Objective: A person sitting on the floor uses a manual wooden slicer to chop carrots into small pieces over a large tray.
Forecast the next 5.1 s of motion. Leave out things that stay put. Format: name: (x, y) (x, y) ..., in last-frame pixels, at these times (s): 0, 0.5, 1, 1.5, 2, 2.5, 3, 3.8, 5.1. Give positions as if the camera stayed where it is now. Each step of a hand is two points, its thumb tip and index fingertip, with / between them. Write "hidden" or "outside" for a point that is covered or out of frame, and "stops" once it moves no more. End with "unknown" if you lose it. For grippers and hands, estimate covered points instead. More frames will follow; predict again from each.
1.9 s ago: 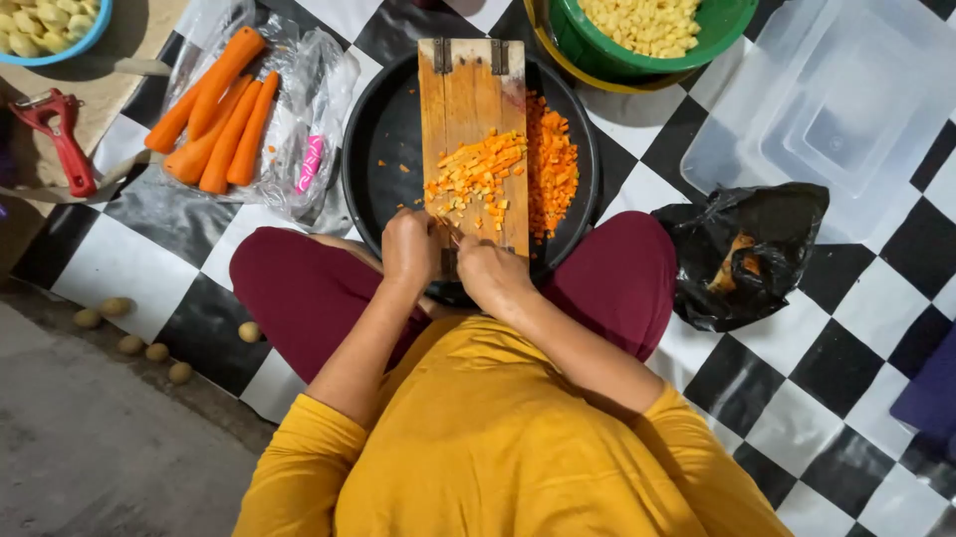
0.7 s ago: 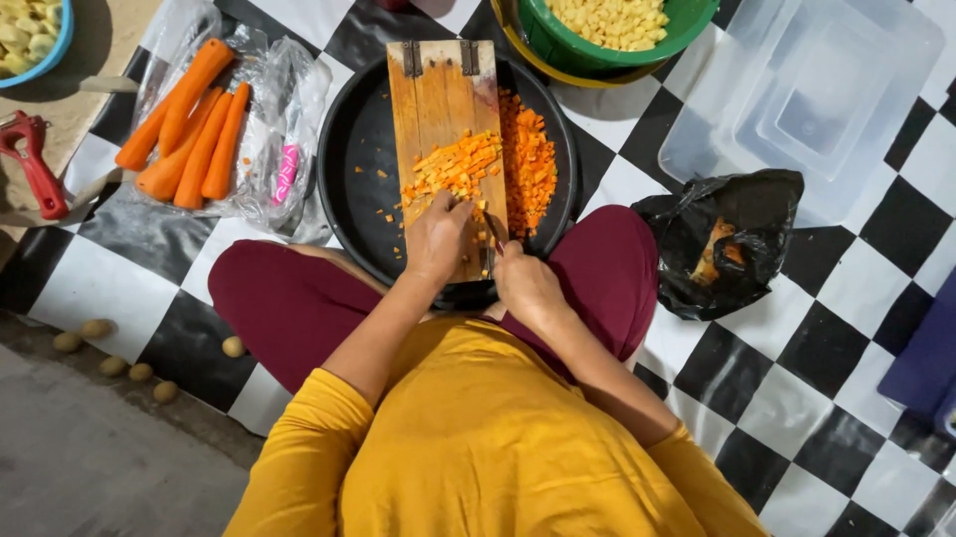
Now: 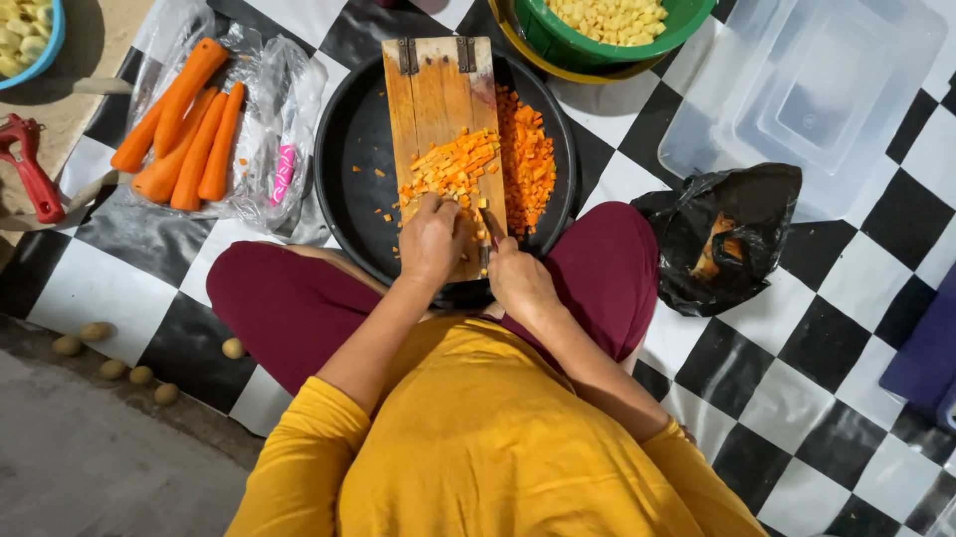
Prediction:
small red-handled knife: (491, 234) (476, 239) (476, 243) (445, 192) (424, 174) (467, 199) (549, 240) (520, 231) (512, 229)
pile of diced carrot: (453, 166) (453, 166) (453, 166) (453, 166) (453, 166) (453, 166) (431, 186) (347, 205) (353, 197)
left hand: (465, 221)/(457, 214) (455, 229)/(450, 232) (451, 227)/(447, 231) (416, 168)/(414, 173) (416, 169)/(414, 176) (397, 167)/(397, 168) (514, 173)/(505, 152) (427, 176)/(417, 158) (466, 196)/(467, 159)
right hand: (494, 254)/(505, 260) (479, 262)/(493, 264) (489, 276)/(497, 274) (456, 220)/(468, 206) (438, 183)/(440, 204) (471, 227)/(482, 220) (539, 251)/(535, 264) (516, 244)/(512, 262) (505, 247)/(507, 260)

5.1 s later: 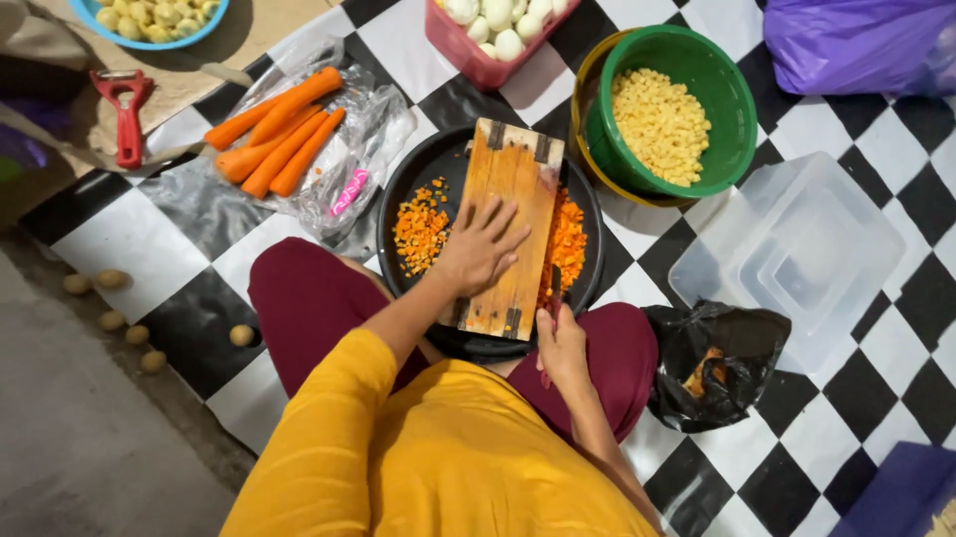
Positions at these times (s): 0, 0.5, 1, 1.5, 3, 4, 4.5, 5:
small red-handled knife: (554, 297) (530, 268) (508, 274) (523, 296) hidden (495, 267) (498, 266) (500, 255)
pile of diced carrot: (420, 228) (436, 204) (445, 221) stops
large peeled carrot: (294, 101) (294, 101) (294, 94) (374, 153) (502, 263) (485, 227) (488, 242) (495, 247)
long carrot slice: hidden hidden hidden hidden hidden (567, 244) (609, 215) (609, 215)
left hand: (517, 257)/(528, 227) (441, 203)/(428, 191) (279, 117)/(251, 90) (371, 181)/(351, 174) (504, 285)/(497, 276) (494, 230)/(490, 209) (501, 244)/(488, 215) (510, 257)/(504, 231)
right hand: (545, 310)/(541, 322) (526, 273)/(539, 280) (509, 293)/(524, 289) (519, 317)/(522, 278) (505, 295)/(505, 297) (483, 304)/(498, 283) (492, 288)/(496, 270) (504, 291)/(502, 282)

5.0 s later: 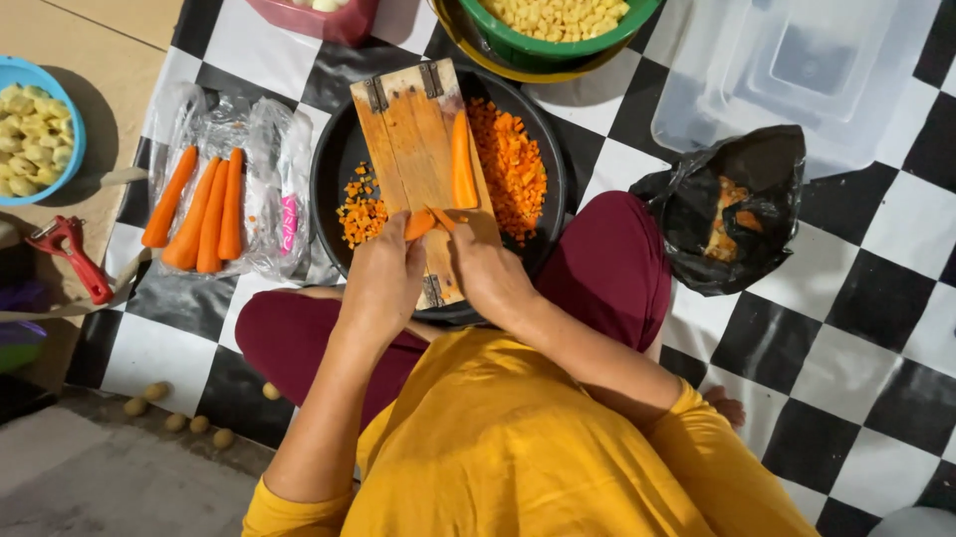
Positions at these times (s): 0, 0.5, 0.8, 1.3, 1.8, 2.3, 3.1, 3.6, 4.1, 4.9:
small red-handled knife: (441, 222) (435, 242) (438, 233) hidden hidden hidden (451, 227) (454, 234) (451, 252) (437, 273)
large peeled carrot: (420, 225) (434, 222) (436, 223) (432, 223) (430, 223) (435, 226) (412, 218) (405, 224) (407, 246) (431, 249)
shorter carrot slice: hidden hidden hidden hidden hidden (450, 212) (462, 190) (444, 165) stops
left hand: (418, 241)/(405, 213) (429, 242)/(416, 220) (430, 244)/(413, 219) (431, 246)/(416, 220) (431, 244)/(414, 219) (436, 246)/(419, 220) (423, 221)/(412, 200) (396, 230)/(399, 208) (398, 258)/(384, 220) (426, 268)/(417, 249)
right hand: (464, 255)/(459, 246) (458, 265)/(457, 259) (463, 260)/(458, 250) (456, 256)/(463, 253) (449, 251)/(462, 249) (464, 249)/(462, 227) (462, 260)/(472, 225) (472, 260)/(473, 254) (473, 276)/(476, 272) (449, 287)/(460, 285)

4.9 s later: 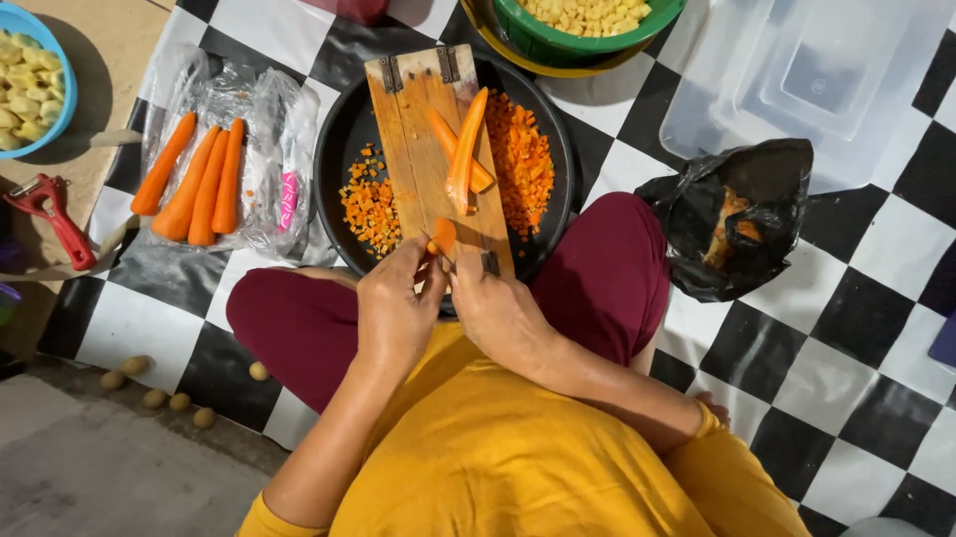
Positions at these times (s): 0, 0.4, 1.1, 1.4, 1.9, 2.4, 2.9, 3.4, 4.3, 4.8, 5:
small red-handled knife: (445, 263) (445, 260) hidden hidden hidden hidden hidden hidden (495, 236) (478, 235) (496, 214)
large peeled carrot: (442, 239) (446, 231) (445, 232) (446, 238) (443, 239) (440, 240) (429, 237) (387, 178) (324, 218) stops
long carrot slice: (466, 146) (466, 146) (466, 146) (466, 146) (466, 146) (466, 146) (466, 146) (466, 146) (466, 146) (415, 141) (353, 161)
left hand: (436, 257)/(428, 237) (436, 259)/(425, 246) (439, 256)/(427, 244) (436, 258)/(427, 247) (454, 244)/(441, 214) (453, 246)/(442, 216) (431, 234)/(425, 214) (349, 132)/(355, 130) (438, 205)/(427, 198) (392, 179)/(392, 166) (322, 191)/(327, 173)
right hand: (456, 278)/(467, 277) (465, 288)/(465, 274) (468, 287)/(472, 293) (463, 271)/(464, 274) (455, 249)/(468, 282) (460, 267)/(473, 266) (475, 260)/(479, 264) (458, 243)/(463, 253) (493, 259)/(504, 254) (475, 254)/(493, 252) (484, 237)/(503, 239)

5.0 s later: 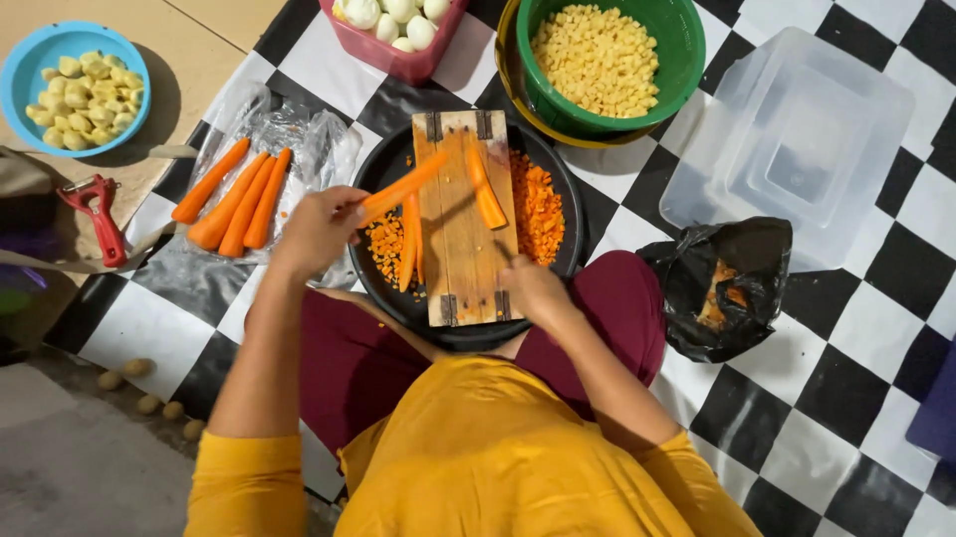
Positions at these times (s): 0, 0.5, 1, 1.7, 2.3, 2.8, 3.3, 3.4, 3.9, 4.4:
small red-handled knife: (506, 257) (501, 261) hidden hidden hidden (491, 282) (487, 267) (487, 268) (521, 307) (497, 273)
long carrot slice: (400, 189) (463, 229) (448, 208) (456, 226) (444, 206) (459, 231) (458, 233) (457, 232) (464, 223) (464, 223)
shorter carrot slice: (484, 186) (484, 186) (484, 186) (484, 186) (484, 186) (484, 186) (484, 186) (484, 186) (475, 198) (451, 142)
left hand: (362, 214)/(368, 200) (443, 200)/(434, 172) (451, 223)/(456, 232) (450, 227)/(449, 223) (444, 225)/(448, 234) (444, 225)/(448, 227) (470, 223)/(449, 217) (470, 224)/(450, 215) (474, 212)/(462, 212) (461, 160)/(450, 158)
right hand: (494, 274)/(509, 280) (498, 275)/(505, 279) (467, 225)/(468, 235) (488, 279)/(499, 278) (456, 228)/(462, 239) (500, 300)/(499, 301) (496, 281)/(505, 284) (496, 281)/(503, 282) (523, 323)/(532, 335) (500, 294)/(513, 300)

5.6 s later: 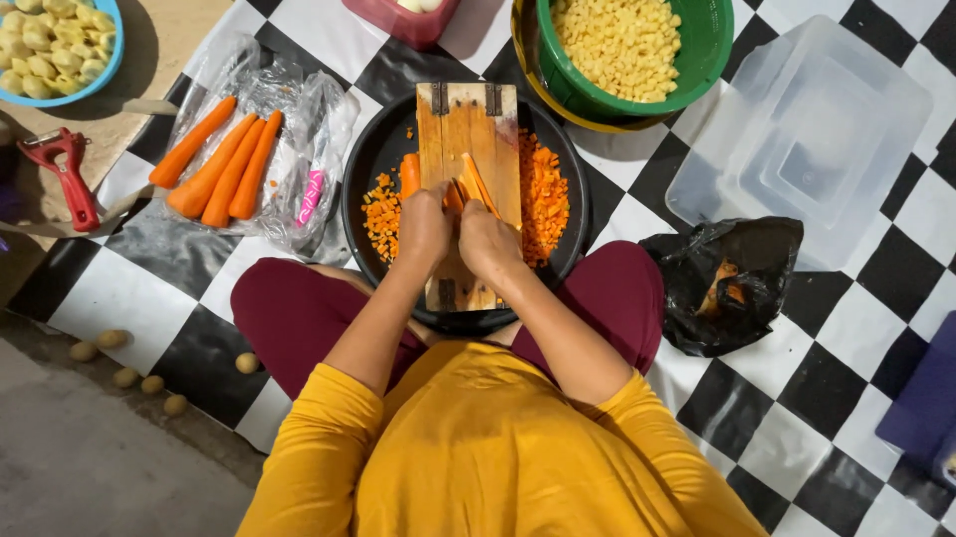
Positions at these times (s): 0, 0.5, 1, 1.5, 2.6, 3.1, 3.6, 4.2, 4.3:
small red-handled knife: hidden hidden hidden hidden hidden (499, 283) (506, 275) (540, 273) (547, 270)
long carrot slice: (478, 189) (478, 189) (478, 189) (478, 189) (478, 189) (478, 189) (478, 189) (489, 215) (490, 220)
shorter carrot slice: (454, 197) (463, 213) (460, 205) (460, 185) (456, 189) (467, 221) (456, 240) (476, 208) (480, 216)
left hand: (451, 211)/(448, 185) (451, 209)/(444, 178) (450, 188)/(450, 196) (452, 182)/(444, 174) (445, 183)/(437, 183) (449, 191)/(440, 192) (461, 199)/(430, 168) (493, 182)/(439, 183) (498, 191)/(451, 185)
right hand: (470, 216)/(470, 225) (487, 250)/(479, 258) (473, 216)/(478, 234) (464, 198)/(460, 214) (458, 196)/(453, 218) (501, 296)/(510, 302) (503, 289)/(511, 299) (530, 290)/(537, 298) (540, 283)/(543, 293)

